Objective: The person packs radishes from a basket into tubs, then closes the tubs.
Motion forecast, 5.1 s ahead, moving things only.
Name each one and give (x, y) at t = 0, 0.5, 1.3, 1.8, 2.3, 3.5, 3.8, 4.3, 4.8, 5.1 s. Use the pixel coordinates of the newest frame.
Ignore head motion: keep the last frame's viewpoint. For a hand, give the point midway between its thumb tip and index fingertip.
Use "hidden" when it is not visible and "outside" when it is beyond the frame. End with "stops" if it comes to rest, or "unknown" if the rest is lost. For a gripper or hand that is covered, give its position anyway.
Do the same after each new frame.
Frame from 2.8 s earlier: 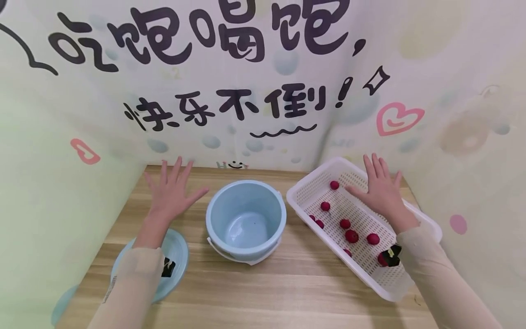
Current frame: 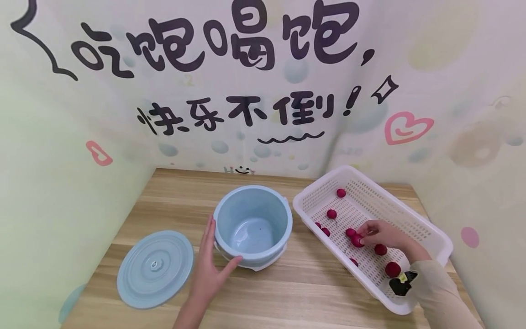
red radish: (358, 240) (355, 229) (344, 219) (332, 215) (313, 213) (264, 218) stops
right hand: (356, 238) (356, 229) (346, 219) (334, 214) (315, 211) (291, 209) (296, 208) (309, 206) (323, 206) (328, 213)

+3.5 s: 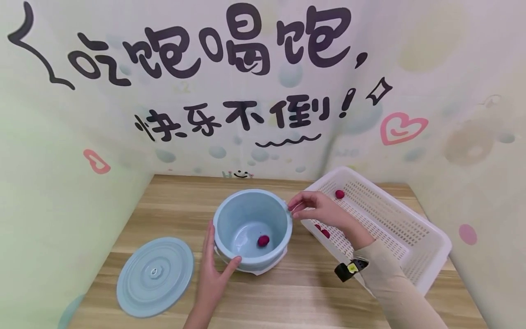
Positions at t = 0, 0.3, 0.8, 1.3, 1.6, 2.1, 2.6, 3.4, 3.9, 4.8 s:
red radish: (325, 233) (325, 233) (325, 233) (325, 233) (325, 233) (325, 233) (324, 232) (324, 233) (323, 231) (324, 221)
right hand: (290, 212) (295, 210) (307, 208) (321, 207) (326, 214) (327, 227) (323, 234) (324, 236) (323, 234) (325, 222)

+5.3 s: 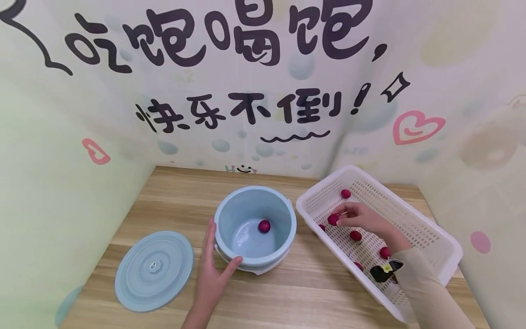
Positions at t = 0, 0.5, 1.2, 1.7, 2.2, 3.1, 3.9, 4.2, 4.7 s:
red radish: (333, 219) (333, 217) (329, 214) (323, 214) (314, 214) (289, 218) (256, 222) stops
right hand: (334, 220) (334, 217) (330, 215) (324, 214) (313, 214) (289, 216) (305, 209) (317, 208) (327, 211)

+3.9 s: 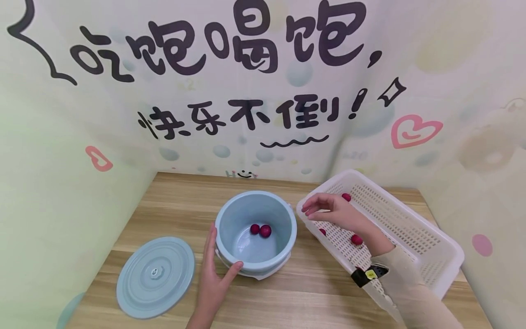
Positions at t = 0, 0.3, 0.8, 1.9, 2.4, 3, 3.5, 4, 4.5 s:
red radish: (322, 231) (322, 231) (322, 231) (322, 231) (323, 233) (324, 231) (324, 225) (324, 218) (318, 210)
right hand: (305, 213) (316, 212) (327, 215) (323, 233) (324, 233) (322, 231) (324, 225) (325, 218) (319, 210)

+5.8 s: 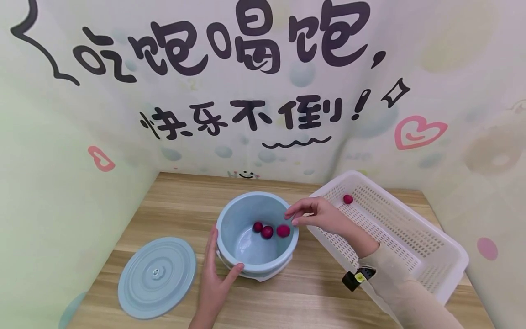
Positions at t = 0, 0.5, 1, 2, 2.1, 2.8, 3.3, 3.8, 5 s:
red radish: (283, 230) (249, 233) stops
right hand: (288, 219) (291, 218) (301, 214) (324, 211) (326, 210) (335, 213) (335, 219) stops

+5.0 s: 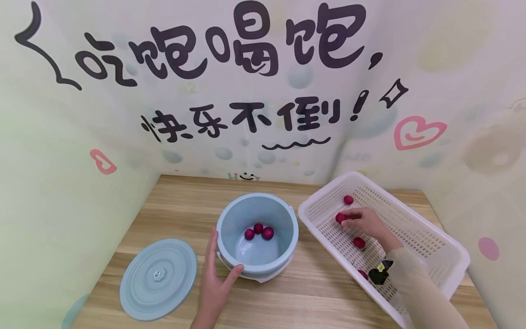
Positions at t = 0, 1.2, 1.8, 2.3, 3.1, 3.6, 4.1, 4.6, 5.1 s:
red radish: (341, 218) (325, 211) (308, 214) (293, 218) (255, 240) stops
right hand: (339, 219) (325, 213) (306, 215) (291, 219) (288, 218) (298, 213) (311, 207) (324, 201) (334, 195)

